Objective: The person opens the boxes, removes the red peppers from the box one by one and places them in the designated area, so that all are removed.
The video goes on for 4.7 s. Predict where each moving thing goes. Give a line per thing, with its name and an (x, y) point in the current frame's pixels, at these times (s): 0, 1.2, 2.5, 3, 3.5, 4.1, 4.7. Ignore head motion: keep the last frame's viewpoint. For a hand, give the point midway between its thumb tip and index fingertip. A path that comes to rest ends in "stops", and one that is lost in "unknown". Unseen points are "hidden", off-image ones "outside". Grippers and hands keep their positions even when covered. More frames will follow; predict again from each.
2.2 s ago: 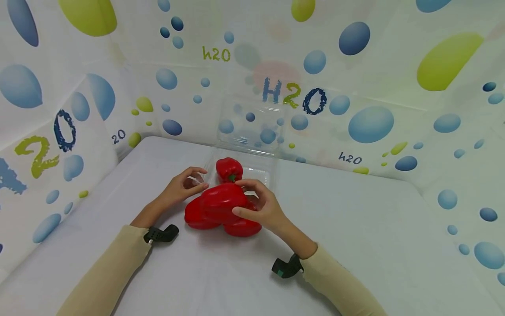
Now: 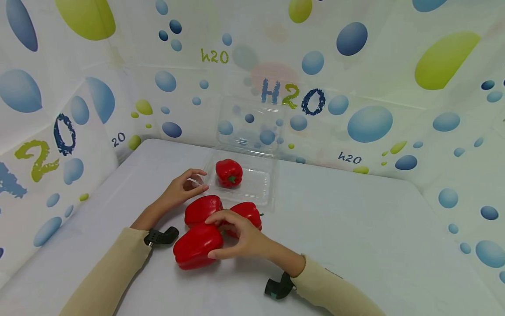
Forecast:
red bell pepper: (198, 246) (197, 254) (200, 258) stops
right hand: (203, 237) (201, 245) (205, 246) (207, 242) (208, 239) (215, 220) (224, 206)

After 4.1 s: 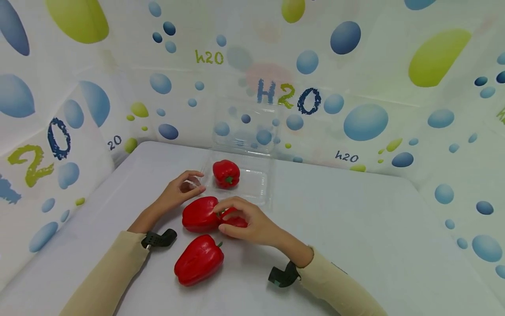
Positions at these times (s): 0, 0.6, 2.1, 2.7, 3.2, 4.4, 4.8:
right hand: (212, 221) (221, 207) (226, 191) (229, 186) (230, 180) (232, 169) (231, 166)

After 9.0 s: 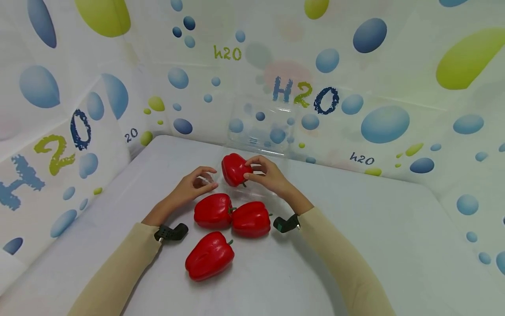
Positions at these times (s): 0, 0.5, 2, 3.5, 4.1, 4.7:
red bell pepper: (236, 169) (237, 169) (248, 172) (266, 181) (274, 190) (281, 199)
right hand: (239, 170) (241, 170) (257, 173) (276, 182) (285, 190) (293, 198)

